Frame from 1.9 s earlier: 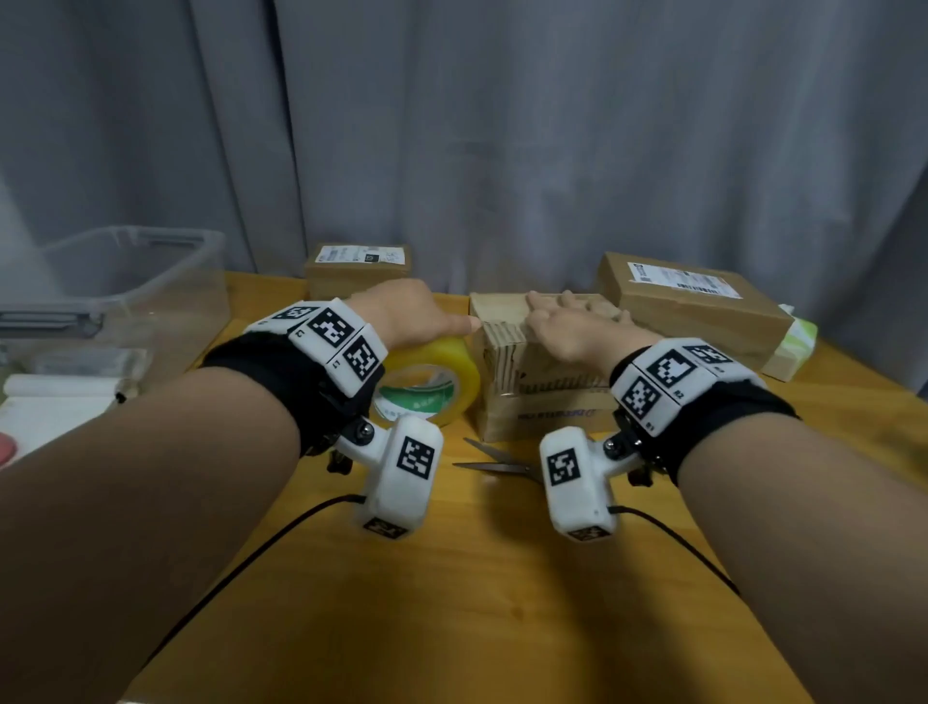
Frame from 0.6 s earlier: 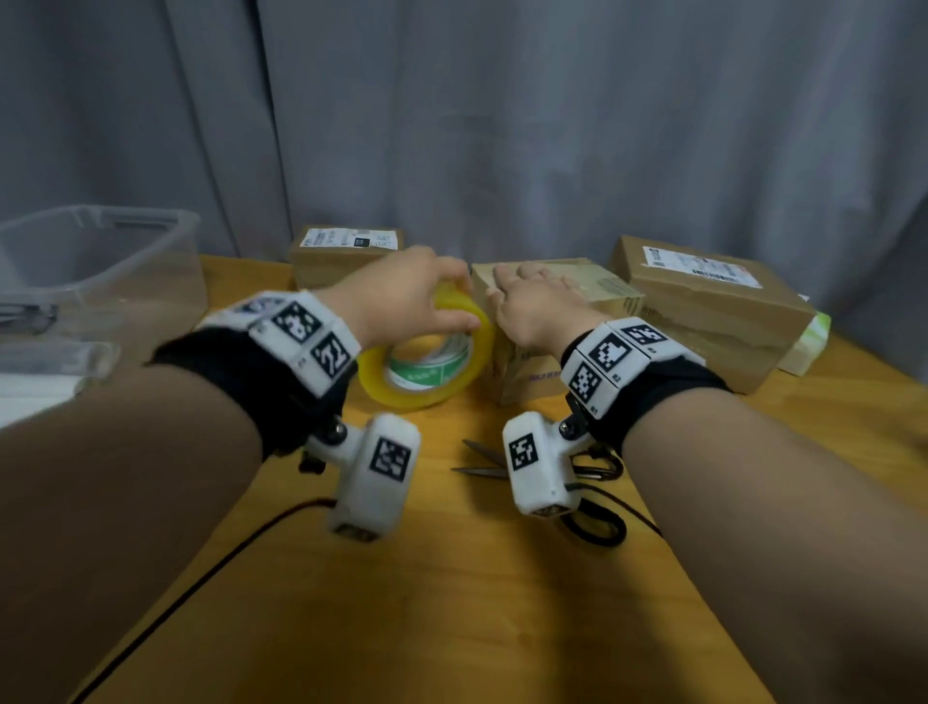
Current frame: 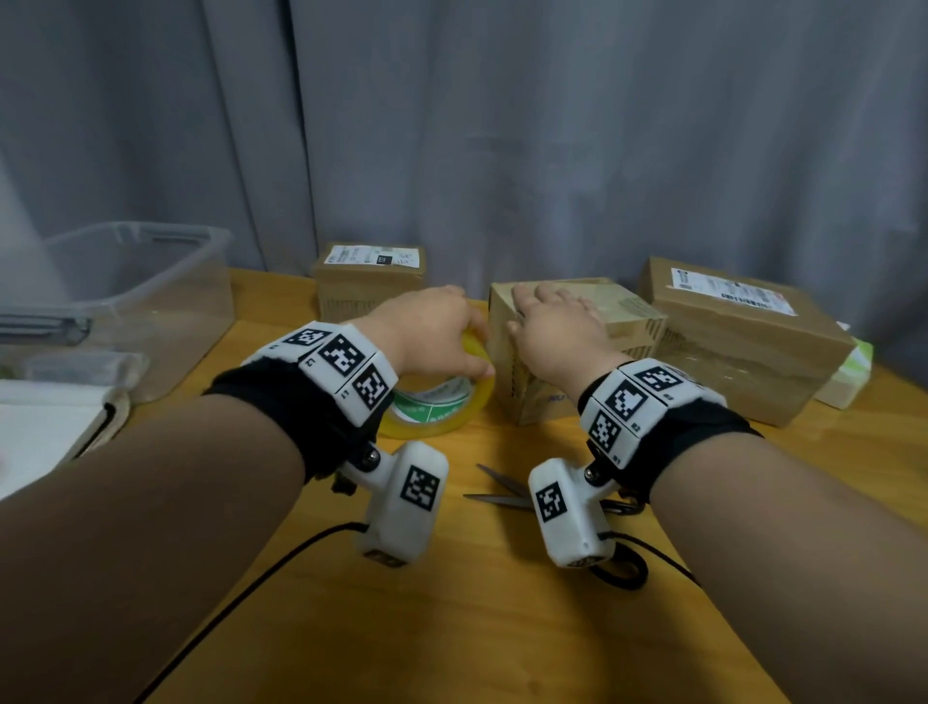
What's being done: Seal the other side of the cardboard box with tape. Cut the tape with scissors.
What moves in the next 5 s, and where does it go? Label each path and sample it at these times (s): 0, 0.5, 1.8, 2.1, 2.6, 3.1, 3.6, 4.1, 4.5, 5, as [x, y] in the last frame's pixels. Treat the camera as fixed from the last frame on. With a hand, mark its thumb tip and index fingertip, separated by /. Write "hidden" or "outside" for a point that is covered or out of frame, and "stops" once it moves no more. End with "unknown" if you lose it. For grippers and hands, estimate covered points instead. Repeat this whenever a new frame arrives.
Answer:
yellow packing tape roll: [438, 389] [457, 391] [440, 394] [445, 400] [455, 398] [442, 397] [455, 383] [454, 377] [456, 376] [426, 386]
black-handled scissors: [528, 502] [528, 502] [528, 502] [528, 502] [528, 502] [627, 444] [588, 442] [553, 415] [553, 415] [550, 433]
left hand: [499, 366]/[493, 332] [516, 361]/[501, 339] [500, 358]/[480, 338] [507, 356]/[487, 338] [514, 357]/[494, 343] [500, 338]/[481, 339] [491, 333]/[475, 341] [495, 337]/[469, 334] [495, 344]/[473, 338] [464, 327]/[457, 332]
right hand: [513, 317]/[520, 281] [507, 345]/[528, 283] [509, 333]/[523, 288] [511, 311]/[525, 291] [568, 505]/[569, 476] [626, 459]/[597, 433] [551, 399]/[550, 457] [510, 377]/[517, 420] [502, 390]/[520, 424] [509, 447]/[532, 442]

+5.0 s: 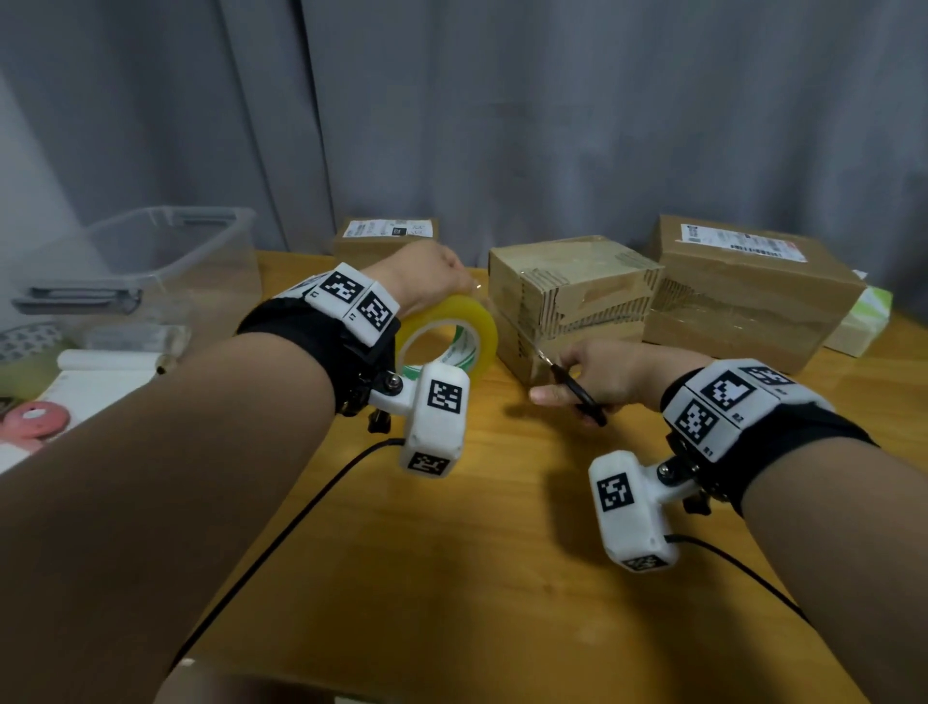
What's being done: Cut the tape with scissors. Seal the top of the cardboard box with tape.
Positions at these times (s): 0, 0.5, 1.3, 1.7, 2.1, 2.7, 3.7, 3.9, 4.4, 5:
yellow packing tape roll: [444, 341] [444, 343] [448, 340] [440, 346] [452, 344] [596, 387] [704, 369] [684, 344] [663, 328] [660, 346]
black-handled scissors: [561, 377] [552, 404] [560, 410] stops
left hand: [477, 284]/[471, 290] [474, 281]/[469, 286] [479, 282]/[476, 287] [473, 279]/[470, 284] [454, 264]/[454, 270] [570, 297]/[546, 284] [599, 221]/[588, 242] [585, 228]/[568, 251] [553, 260]/[535, 261] [552, 269]/[525, 225]
right hand: [523, 392]/[545, 390] [568, 411]/[566, 399] [520, 280]/[531, 263] [514, 296]/[529, 262] [476, 313]/[476, 276] [568, 310]/[590, 290] [624, 260]/[660, 275] [629, 243]/[658, 270] [609, 272]/[641, 272] [600, 276]/[642, 267]

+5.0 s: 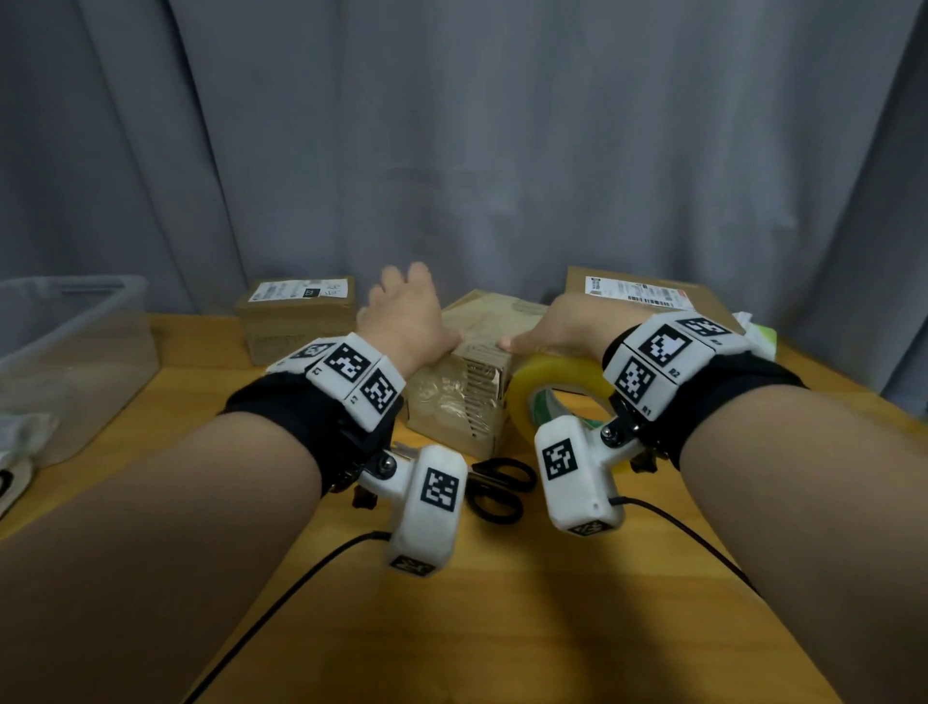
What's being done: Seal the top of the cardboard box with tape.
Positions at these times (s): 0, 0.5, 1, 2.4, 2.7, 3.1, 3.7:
yellow packing tape roll: [566, 402] [559, 411] [567, 415] [572, 435] [569, 431] [494, 412] [330, 405]
cardboard box with striped print: [471, 370] [471, 374] [482, 369] [487, 364] [482, 366] [439, 367] [431, 371]
left hand: [456, 331]/[428, 288] [470, 328]/[467, 312] [516, 331]/[498, 346] [507, 346]/[505, 325] [502, 359]/[505, 320] [444, 295]/[423, 312] [340, 318]/[341, 347]
right hand: [500, 338]/[545, 324] [499, 336]/[546, 326] [550, 332]/[562, 360] [569, 347]/[589, 387] [556, 353]/[568, 386] [493, 318]/[504, 330] [419, 321]/[423, 310]

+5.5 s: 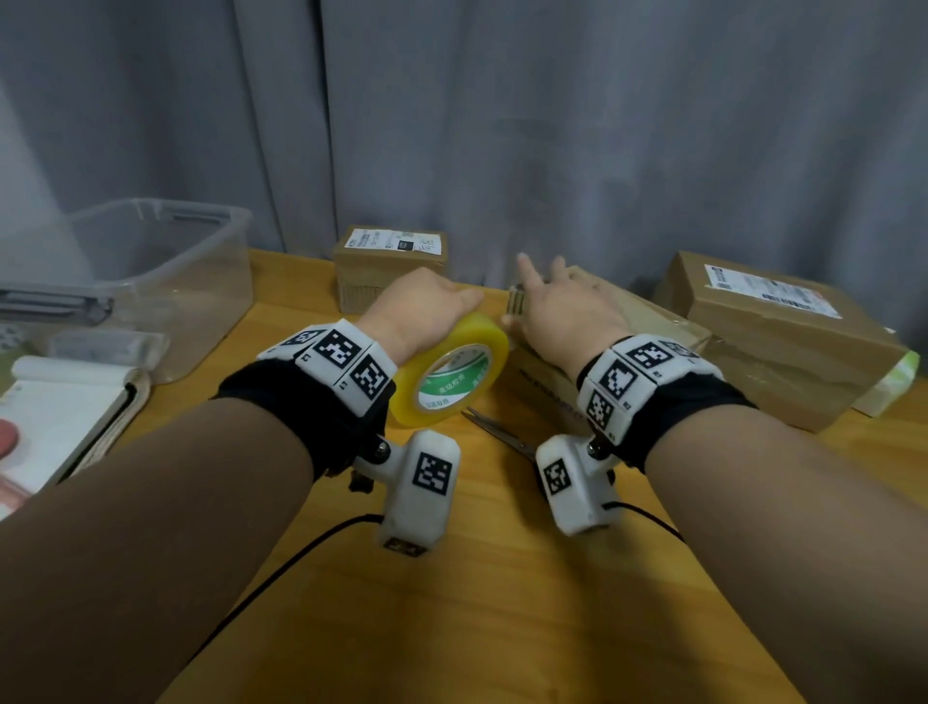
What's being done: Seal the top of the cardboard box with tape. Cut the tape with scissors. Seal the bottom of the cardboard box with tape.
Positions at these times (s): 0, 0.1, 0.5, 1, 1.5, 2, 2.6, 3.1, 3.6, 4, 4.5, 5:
yellow packing tape roll: [451, 370] [451, 371] [453, 369] [458, 374] [461, 366] [459, 352] [445, 352] [450, 359] [453, 361] [439, 373] [428, 365] [421, 367]
black-handled scissors: [522, 447] [522, 447] [522, 447] [536, 446] [597, 416] [565, 387] [549, 375] [557, 378] [562, 386] [567, 433] [546, 446] [546, 446]
left hand: [479, 289]/[461, 326] [479, 290]/[467, 326] [470, 285]/[452, 308] [505, 275]/[468, 301] [503, 301]/[476, 320] [489, 303]/[470, 317] [486, 323]/[461, 312] [479, 309]/[462, 311] [482, 312]/[465, 312] [474, 316]/[471, 317] [462, 305]/[458, 308] [453, 304]/[454, 305]
right hand: [516, 310]/[528, 270] [510, 304]/[517, 260] [520, 261]/[521, 250] [559, 480]/[556, 447] [574, 443]/[604, 451] [523, 368]/[558, 410] [506, 353]/[533, 392] [517, 381]/[541, 395] [531, 401]/[549, 409] [548, 481]/[560, 431] [500, 284]/[505, 268] [507, 330]/[512, 263]

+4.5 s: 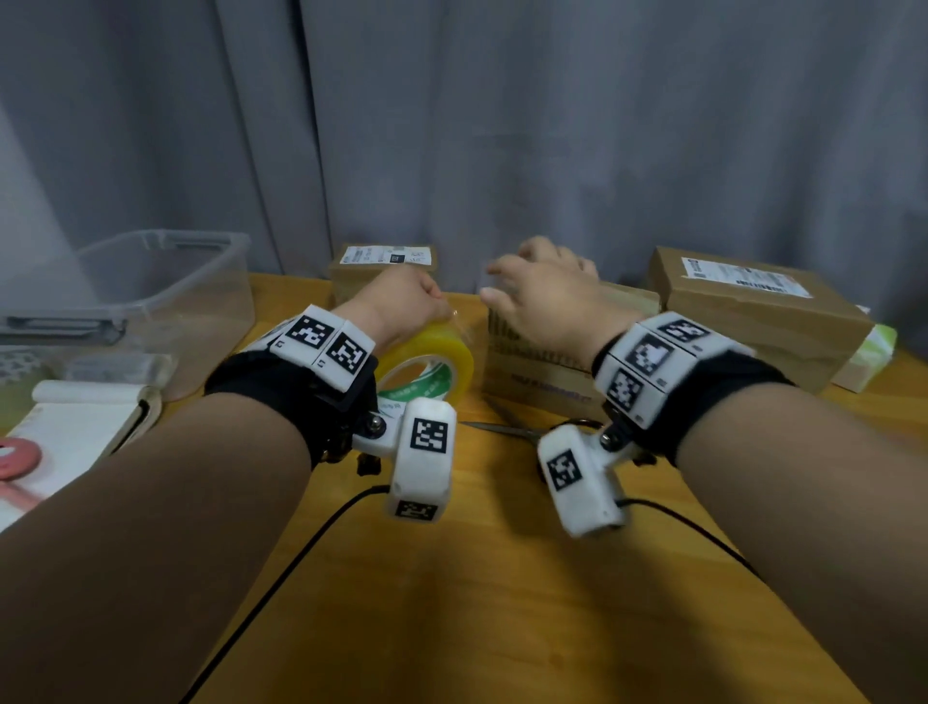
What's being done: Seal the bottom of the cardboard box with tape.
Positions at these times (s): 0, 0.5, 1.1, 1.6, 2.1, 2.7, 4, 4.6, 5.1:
yellow packing tape roll: [423, 366] [416, 368] [420, 389] [422, 413] [429, 407] [431, 403] [422, 449] [435, 423] [435, 423]
left hand: [452, 306]/[448, 310] [443, 306]/[445, 308] [456, 314]/[458, 322] [473, 365]/[465, 338] [480, 351]/[480, 350] [480, 342]/[473, 347] [469, 407]/[465, 388] [532, 332]/[522, 295] [529, 328]/[507, 275]
right hand: [485, 284]/[490, 270] [496, 329]/[497, 266] [459, 322]/[466, 343] [476, 352]/[474, 364] [494, 346]/[524, 311] [483, 356]/[485, 349] [606, 330]/[600, 302] [623, 354]/[596, 289] [617, 365]/[636, 293]

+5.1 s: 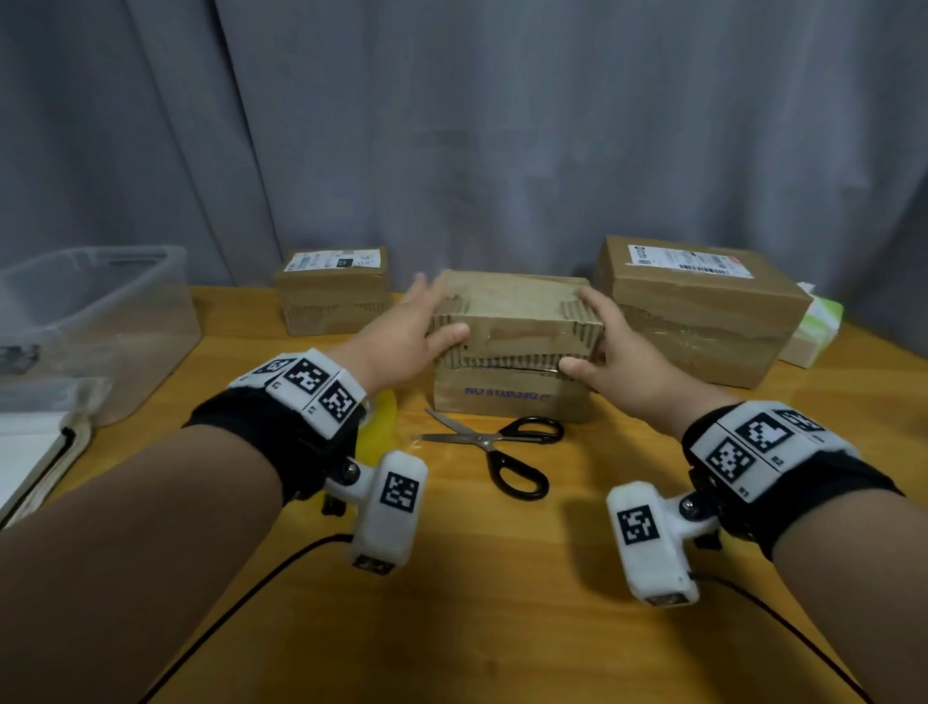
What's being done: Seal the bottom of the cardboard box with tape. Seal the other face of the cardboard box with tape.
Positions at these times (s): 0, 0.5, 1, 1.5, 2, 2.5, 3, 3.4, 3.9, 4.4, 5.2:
yellow packing tape roll: [377, 424] [377, 424] [377, 424] [377, 424] [377, 424] [377, 424] [344, 448] [318, 434] [398, 326] [507, 235] [538, 256]
cardboard box with striped print: [515, 344] [501, 332] [500, 336] [500, 340] [512, 349] [506, 350] [508, 351] stops
left hand: [468, 326]/[447, 273] [456, 312]/[423, 279] [456, 319]/[459, 303] [470, 308]/[466, 294] [471, 316]/[466, 298] [440, 402]/[408, 359] [399, 392]/[394, 409] [386, 375]/[379, 378] [399, 190]/[388, 201] [423, 206]/[417, 213] [407, 279]/[395, 285]
right hand: [560, 357]/[576, 283] [540, 316]/[558, 285] [531, 323]/[536, 295] [539, 306]/[538, 298] [561, 310]/[576, 290] [509, 342]/[525, 314] [506, 351]/[524, 314] [460, 359]/[452, 332] [421, 310]/[420, 339] [531, 121]/[521, 198] [466, 213]/[513, 212]

